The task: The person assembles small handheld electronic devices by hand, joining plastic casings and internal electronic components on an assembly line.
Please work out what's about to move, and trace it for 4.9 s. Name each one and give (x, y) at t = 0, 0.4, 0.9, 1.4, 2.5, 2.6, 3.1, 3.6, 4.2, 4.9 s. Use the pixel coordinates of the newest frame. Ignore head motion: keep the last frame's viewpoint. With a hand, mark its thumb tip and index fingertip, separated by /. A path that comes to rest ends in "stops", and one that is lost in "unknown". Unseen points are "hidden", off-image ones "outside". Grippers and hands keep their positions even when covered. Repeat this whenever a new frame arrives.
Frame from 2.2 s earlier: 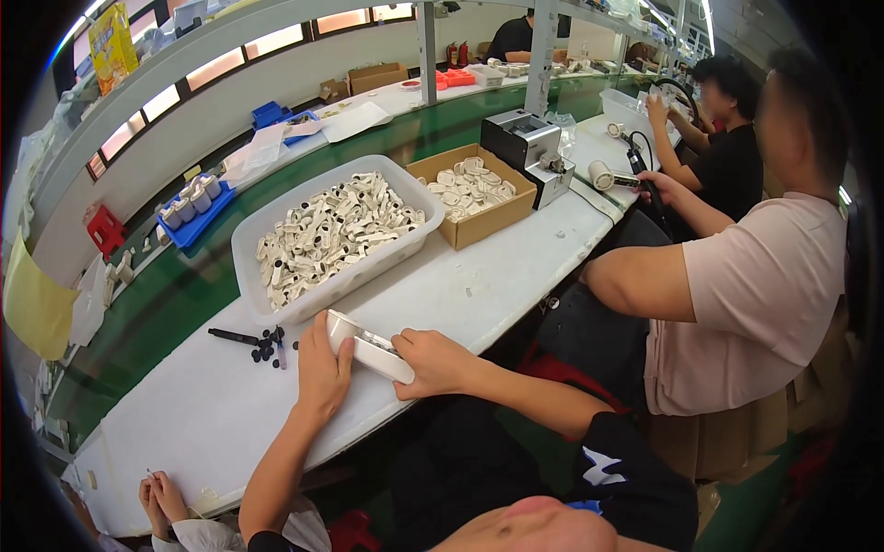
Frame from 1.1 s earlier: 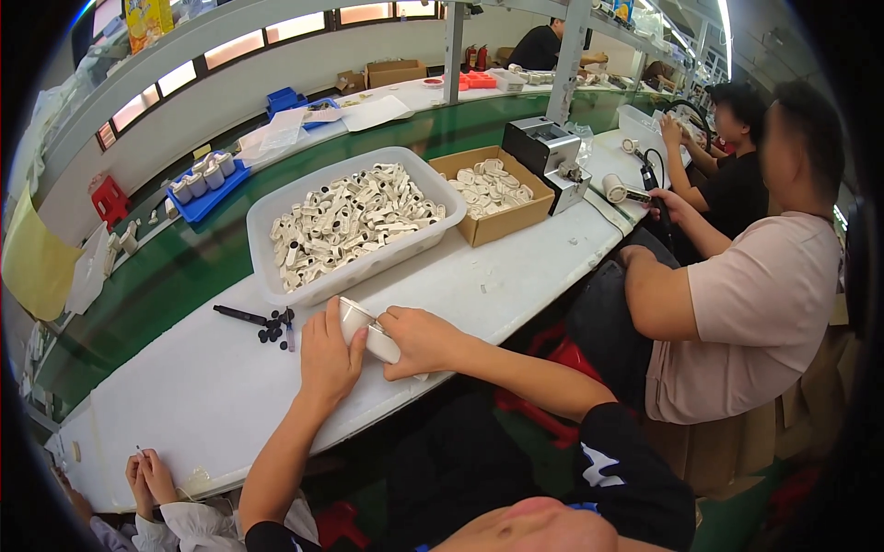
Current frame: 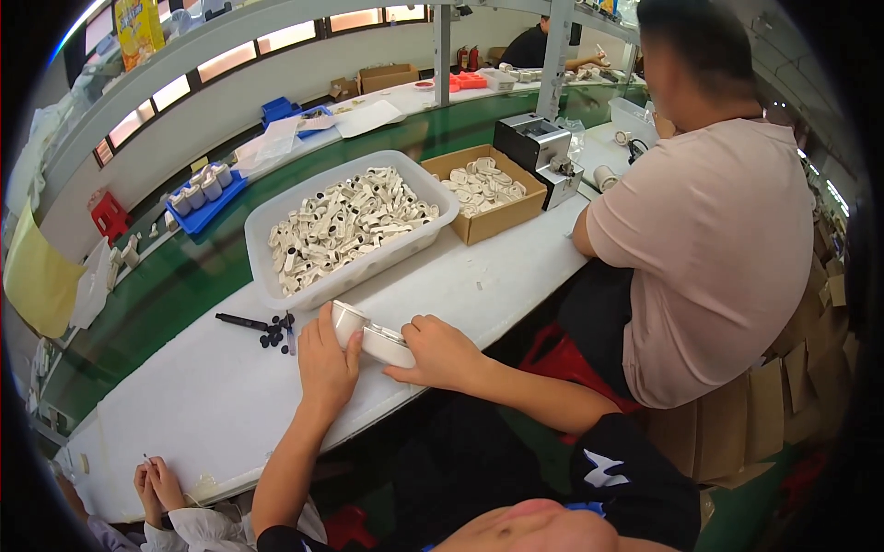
white handheld fan: (370, 335) (369, 337) (367, 333) (373, 336) (390, 352) (390, 354) (395, 357) (395, 365) (390, 360) (384, 353)
left hand: (357, 336)/(327, 304) (356, 337)/(327, 307) (361, 338)/(331, 307) (370, 341)/(332, 310) (386, 364)/(355, 341) (386, 366)/(355, 345) (385, 372)/(362, 349) (387, 381)/(368, 372) (386, 375)/(361, 366) (378, 367)/(348, 340)
right hand: (391, 371)/(412, 344) (395, 371)/(411, 350) (382, 365)/(396, 337) (389, 368)/(394, 341) (414, 362)/(405, 338) (416, 363)/(409, 341) (421, 368)/(410, 341) (420, 378)/(406, 343) (413, 371)/(402, 340) (410, 370)/(402, 339)

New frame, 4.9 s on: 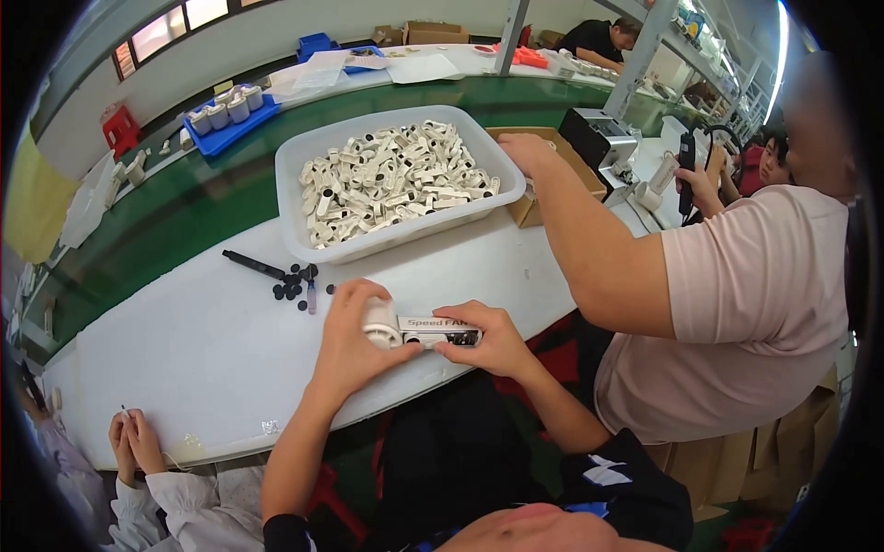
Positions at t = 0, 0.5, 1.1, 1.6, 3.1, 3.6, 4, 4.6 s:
white handheld fan: (417, 328) (231, 359) (74, 374) stops
small white plastic cover with black circle: hidden hidden hidden hidden (312, 96) (337, 85) (338, 89) (341, 94)
left hand: (409, 343)/(383, 309) (213, 339)/(181, 326) (306, 220)/(294, 190) (389, 205)/(393, 176) (328, 137)/(300, 66) (339, 136)/(323, 62) (332, 138)/(321, 66) (335, 144)/(327, 72)
right hand: (440, 350)/(437, 316) (435, 344)/(440, 306) (455, 336)/(456, 317) (463, 354)/(465, 354) (331, 92)/(327, 77) (339, 98)/(353, 68) (342, 99)/(353, 72) (343, 109)/(352, 80)

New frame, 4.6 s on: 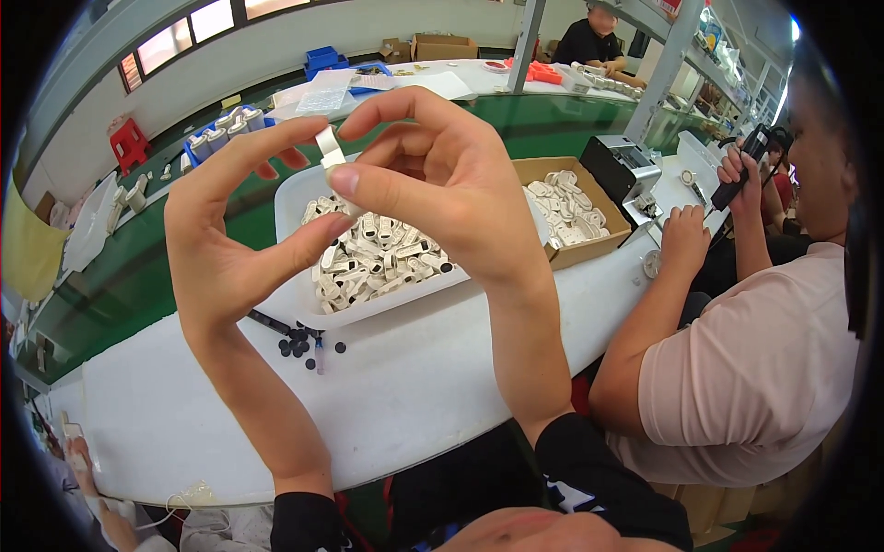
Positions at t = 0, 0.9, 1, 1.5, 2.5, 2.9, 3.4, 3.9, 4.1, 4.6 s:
small white plastic cover with black circle: (334, 160) (337, 160) (338, 161) (347, 160) (374, 148) (354, 155) (338, 155) (339, 156) (344, 154) (335, 155)
left hand: (331, 222)/(314, 131) (339, 218)/(319, 132) (341, 218)/(321, 132) (347, 216)/(330, 131) (394, 205)/(373, 127) (355, 214)/(338, 127) (344, 212)/(325, 122) (342, 218)/(322, 122) (337, 220)/(320, 122) (320, 222)/(308, 128)
right hand: (336, 187)/(347, 139) (340, 190)/(350, 143) (339, 190)/(350, 142) (347, 188)/(359, 143) (386, 167)/(389, 121) (354, 184)/(367, 143) (341, 184)/(356, 140) (342, 193)/(357, 144) (343, 192)/(359, 149) (339, 194)/(358, 154)

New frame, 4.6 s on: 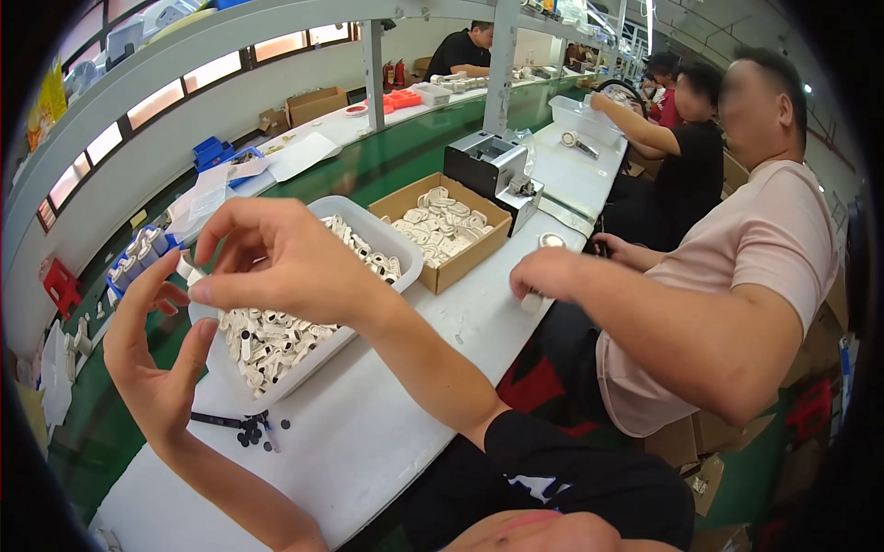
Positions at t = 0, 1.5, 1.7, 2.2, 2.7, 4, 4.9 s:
white handheld fan: (543, 269) (458, 323) (426, 357) (355, 410) (364, 411) stops
small white plastic cover with black circle: (192, 273) (503, 489) (497, 479) (454, 380) (440, 395) (369, 421) (375, 421)
left hand: (205, 326)/(171, 258) (432, 314)/(456, 283) (402, 366)/(414, 319) (351, 442)/(303, 408) (350, 462)/(313, 426) (360, 470)/(321, 424) unknown
right hand: (196, 305)/(205, 268) (516, 496)/(506, 484) (509, 483)/(499, 472) (464, 400)/(457, 385) (445, 406)/(439, 393) (381, 429)/(375, 412) (385, 435)/(387, 419)

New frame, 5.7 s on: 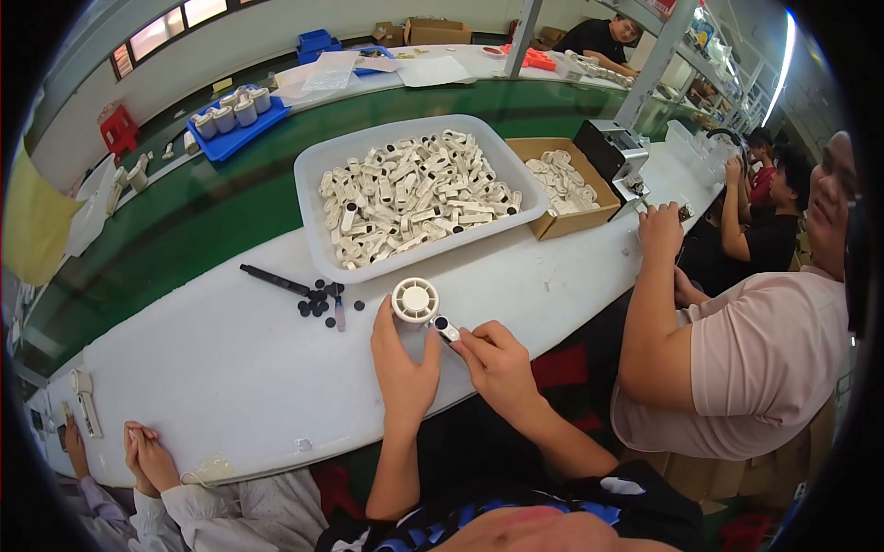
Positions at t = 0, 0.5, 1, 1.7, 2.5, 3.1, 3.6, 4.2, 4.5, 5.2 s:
white handheld fan: (432, 317) (434, 324) (426, 341) (425, 352) (406, 357) (422, 377) (446, 388) (414, 389) (422, 389) (336, 406)
small white plastic cover with black circle: (446, 328) (461, 350) (465, 385) (447, 384) (415, 398) (432, 429) (475, 431) (427, 428) (435, 428) (360, 456)
left hand: (434, 338)/(389, 298) (444, 319)/(395, 292) (439, 351)/(376, 300) (444, 365)/(378, 314) (438, 361)/(375, 310) (434, 376)/(362, 316) (412, 367)/(379, 316) (429, 370)/(386, 320) (441, 373)/(404, 324) (319, 371)/(302, 341)
right hand: (457, 348)/(459, 333) (453, 349)/(460, 331) (444, 371)/(448, 332) (444, 378)/(443, 334) (445, 373)/(444, 332) (445, 382)/(442, 335) (477, 373)/(439, 366) (438, 389)/(435, 349) (440, 388)/(440, 347) (420, 403)/(409, 347)

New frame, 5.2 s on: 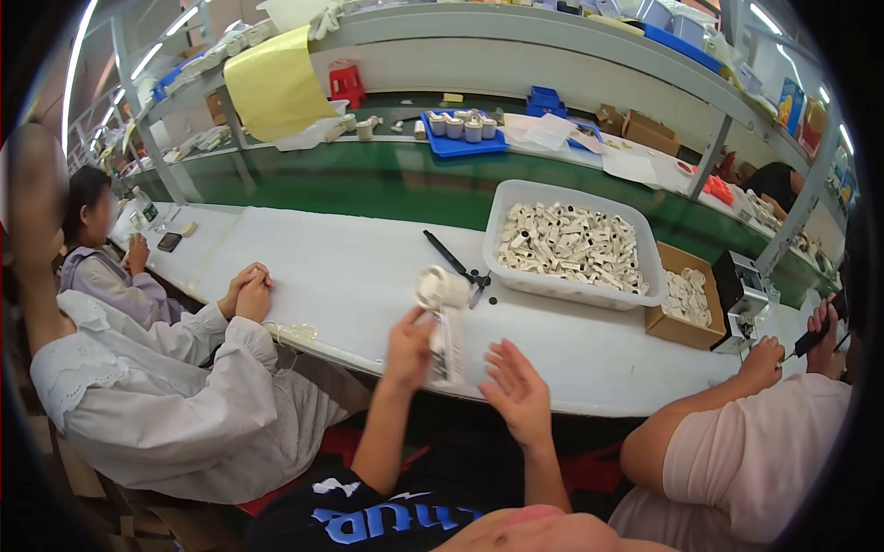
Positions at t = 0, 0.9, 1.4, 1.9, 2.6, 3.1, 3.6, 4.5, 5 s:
white handheld fan: (443, 320) (293, 236) stops
small white plastic cover with black circle: (442, 335) (339, 250) (339, 250) hidden hidden hidden hidden hidden hidden
small white plastic cover with black circle: hidden hidden (550, 254) (529, 230) (536, 215) hidden hidden (541, 205) (522, 201)
left hand: (436, 322)/(436, 301) (533, 244)/(537, 228) (539, 258)/(536, 248) (537, 239)/(532, 232) (553, 221)/(539, 221) (562, 217)/(532, 232) (555, 207)/(521, 219) (540, 183)/(524, 203) (523, 172)/(514, 195)
right hand: (487, 385)/(508, 345) (549, 389)/(562, 373) (554, 395)/(565, 381) (551, 394)/(560, 382) (550, 393)/(557, 381) (551, 392)/(556, 381) (550, 393)/(555, 383) (541, 393)/(546, 381) (537, 395)/(543, 384)

